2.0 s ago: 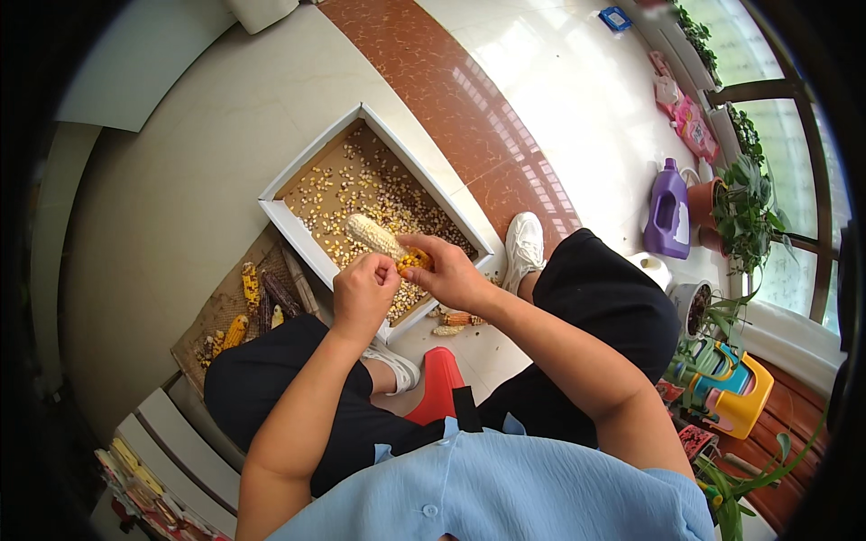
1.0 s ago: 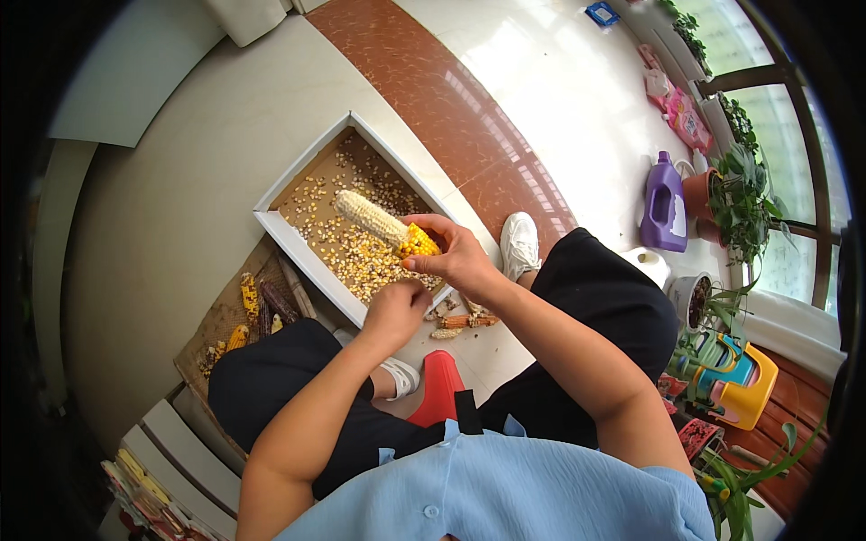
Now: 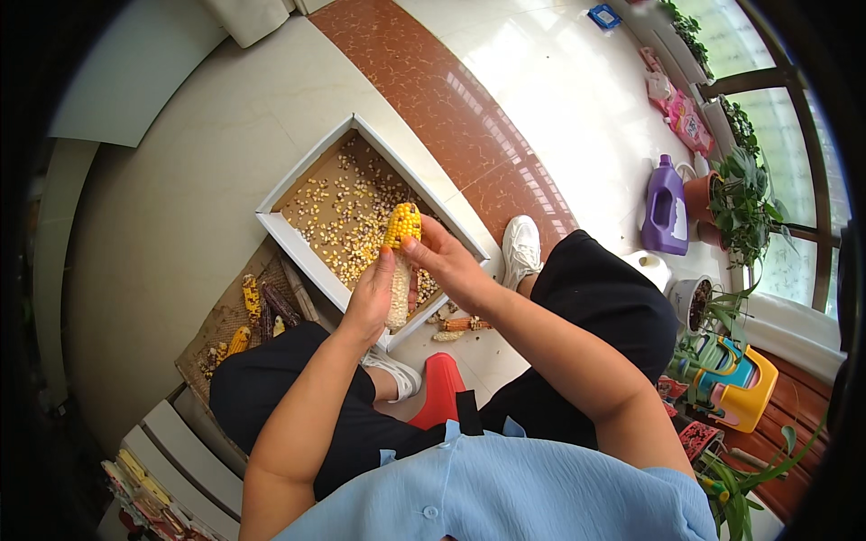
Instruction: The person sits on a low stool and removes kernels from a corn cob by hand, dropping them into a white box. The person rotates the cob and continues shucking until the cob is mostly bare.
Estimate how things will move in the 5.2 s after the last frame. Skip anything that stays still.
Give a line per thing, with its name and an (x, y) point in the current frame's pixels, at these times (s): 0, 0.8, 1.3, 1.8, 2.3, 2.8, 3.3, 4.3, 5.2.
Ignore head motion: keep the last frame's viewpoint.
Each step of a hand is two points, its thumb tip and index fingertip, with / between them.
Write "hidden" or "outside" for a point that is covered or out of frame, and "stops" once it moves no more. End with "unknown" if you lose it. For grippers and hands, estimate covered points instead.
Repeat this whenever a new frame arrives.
partly shelled yellow corn cob: (401, 264) (388, 267) (387, 270) (390, 272) (397, 268) (391, 274) (392, 276) (389, 279) (369, 275)
left hand: (382, 246)/(415, 267) (366, 257)/(401, 249) (369, 263)/(390, 251) (379, 264)/(393, 250) (381, 264)/(393, 250) (373, 271)/(391, 258) (382, 270)/(391, 259) (372, 270)/(390, 261) (343, 254)/(366, 256)
right hand: (411, 235)/(396, 226) (387, 252)/(380, 229) (385, 250)/(377, 231) (386, 250)/(376, 234) (390, 239)/(377, 243) (383, 262)/(386, 235) (386, 253)/(379, 248) (393, 248)/(382, 247) (361, 245)/(355, 253)

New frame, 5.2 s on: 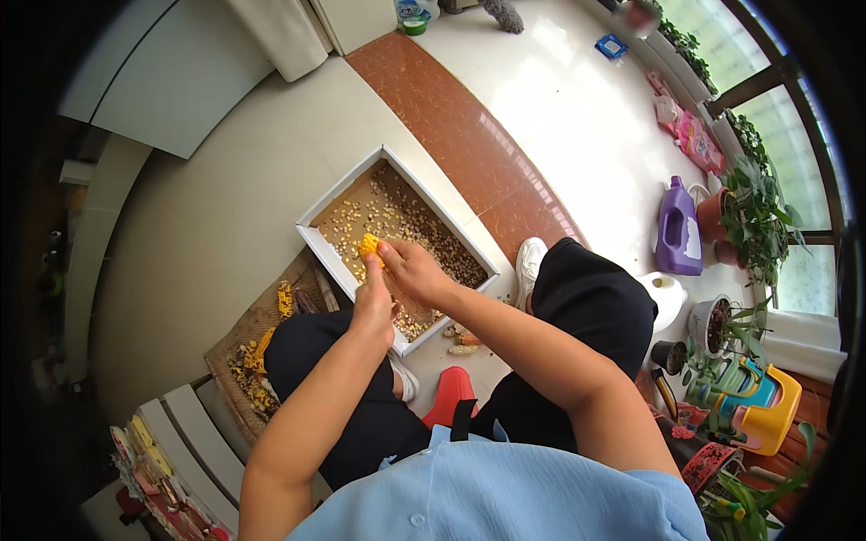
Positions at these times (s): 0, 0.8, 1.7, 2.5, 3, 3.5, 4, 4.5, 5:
left hand: (364, 252)/(386, 261) (350, 235)/(376, 240) (352, 251)/(373, 253) (344, 247)/(364, 248) (349, 246)/(372, 245) stops

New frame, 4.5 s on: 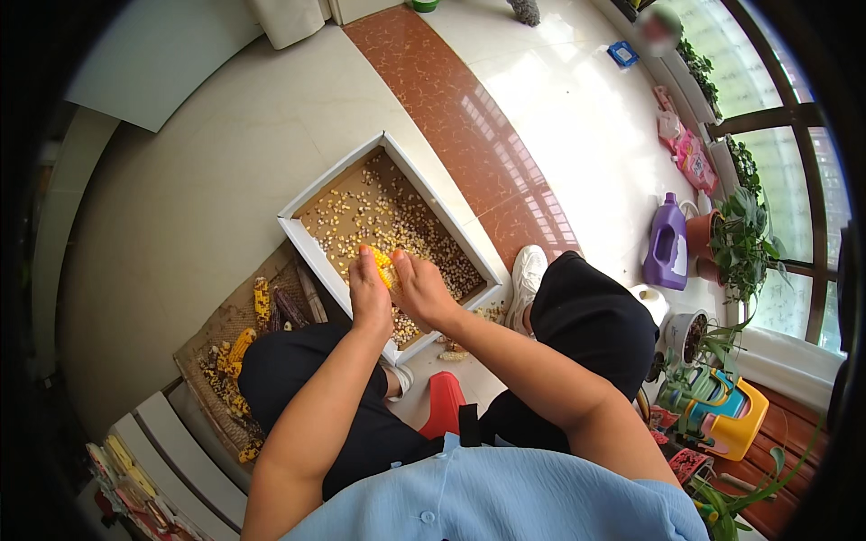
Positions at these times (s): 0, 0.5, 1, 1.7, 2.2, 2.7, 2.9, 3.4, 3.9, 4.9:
partly shelled yellow corn cob: (394, 289) (391, 291) (392, 292) (399, 298) (397, 296) (394, 296) (388, 298) (366, 321) (356, 313) (401, 303)
left hand: (358, 247)/(376, 252) (351, 245)/(370, 254) (353, 250)/(377, 255) (359, 256)/(380, 254) (355, 254)/(379, 255) (346, 257)/(368, 256) (344, 258)/(360, 260) (315, 277)/(347, 287) (311, 270)/(341, 283) (343, 259)/(374, 250)
right hand: (394, 259)/(394, 267) (393, 266)/(384, 265) (383, 267)/(385, 268) (386, 256)/(387, 269) (387, 261)/(387, 270) (386, 272)/(379, 264) (414, 277)/(415, 266) (589, 207)/(592, 210) (588, 211)/(592, 214) (373, 275)/(384, 263)

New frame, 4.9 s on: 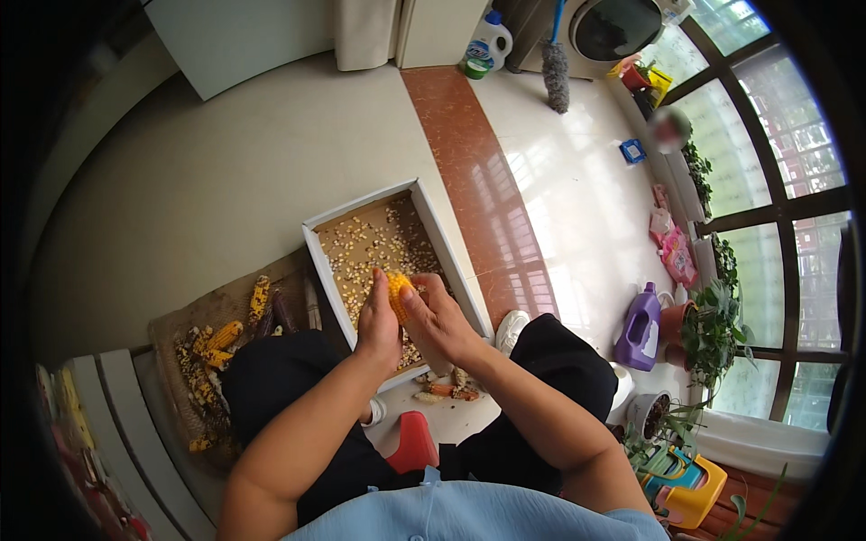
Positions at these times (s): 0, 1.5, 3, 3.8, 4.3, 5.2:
partly shelled yellow corn cob: (415, 325) (388, 312) (389, 317) (392, 315) (391, 315) (401, 319)
left hand: (374, 274)/(399, 275) (352, 274)/(372, 280) (353, 275)/(375, 281) (364, 276)/(379, 292) stops
right hand: (404, 292)/(409, 287) (387, 276)/(376, 276) (385, 280)/(382, 289) (383, 282)/(391, 294) (382, 283)/(387, 292) (393, 279)/(395, 295)

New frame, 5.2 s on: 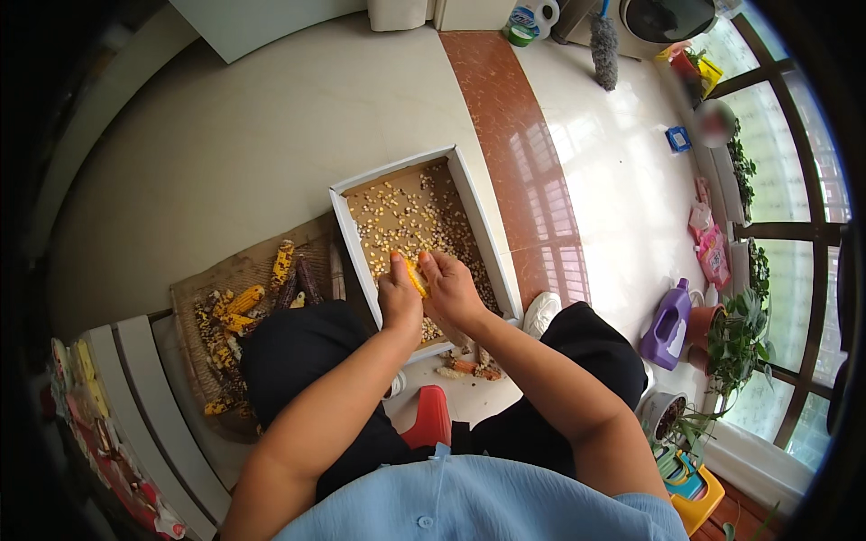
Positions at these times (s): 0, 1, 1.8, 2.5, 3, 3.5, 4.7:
partly shelled yellow corn cob: (428, 298) (440, 270) (386, 267) (434, 250) (433, 282) (446, 290) (437, 290)
red plastic stool: (430, 419) (430, 422) (483, 437) (508, 386) stops
left hand: (393, 252)/(405, 270) (387, 211)/(405, 225) (322, 252)/(352, 254) (355, 222)/(397, 221) (377, 259)/(402, 246) (387, 263)/(399, 254) (380, 265)/(394, 253)
right hand: (421, 255)/(423, 271) (417, 430)/(429, 429) (482, 395)/(488, 403) (494, 223)/(497, 243) (409, 262)/(417, 261) (417, 248)/(432, 264) (412, 257)/(417, 267)

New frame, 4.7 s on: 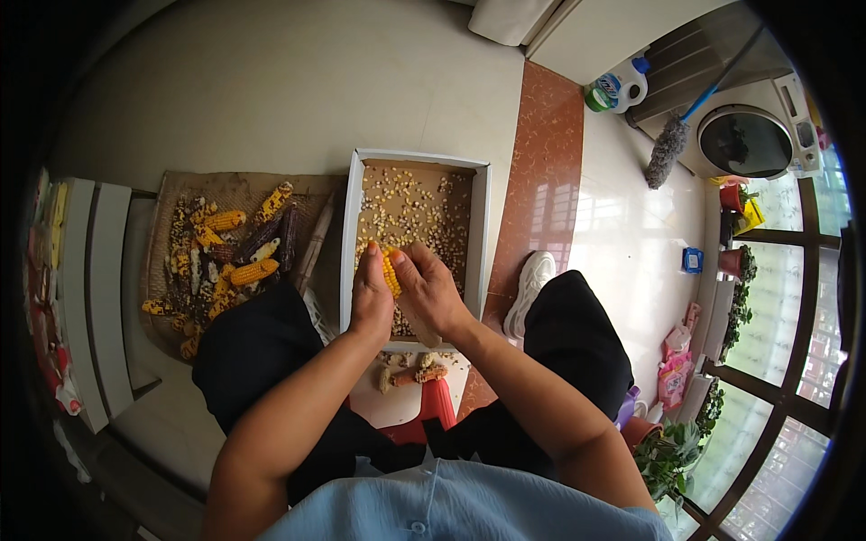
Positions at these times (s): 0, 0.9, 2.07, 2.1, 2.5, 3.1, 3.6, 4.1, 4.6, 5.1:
left hand: (364, 249)/(382, 242) (361, 252)/(377, 247) (360, 260)/(382, 262) (359, 259)/(381, 260) (359, 259)/(378, 259) (362, 262)/(373, 263) (363, 261)/(381, 261) stops
right hand: (398, 256)/(397, 267) (399, 259)/(397, 268) (400, 259)/(399, 271) (401, 258)/(398, 271) (386, 278)/(396, 275) (400, 264)/(400, 277) (390, 264)/(399, 277) (402, 263)/(400, 269) (399, 258)/(398, 273) (389, 264)/(387, 277)

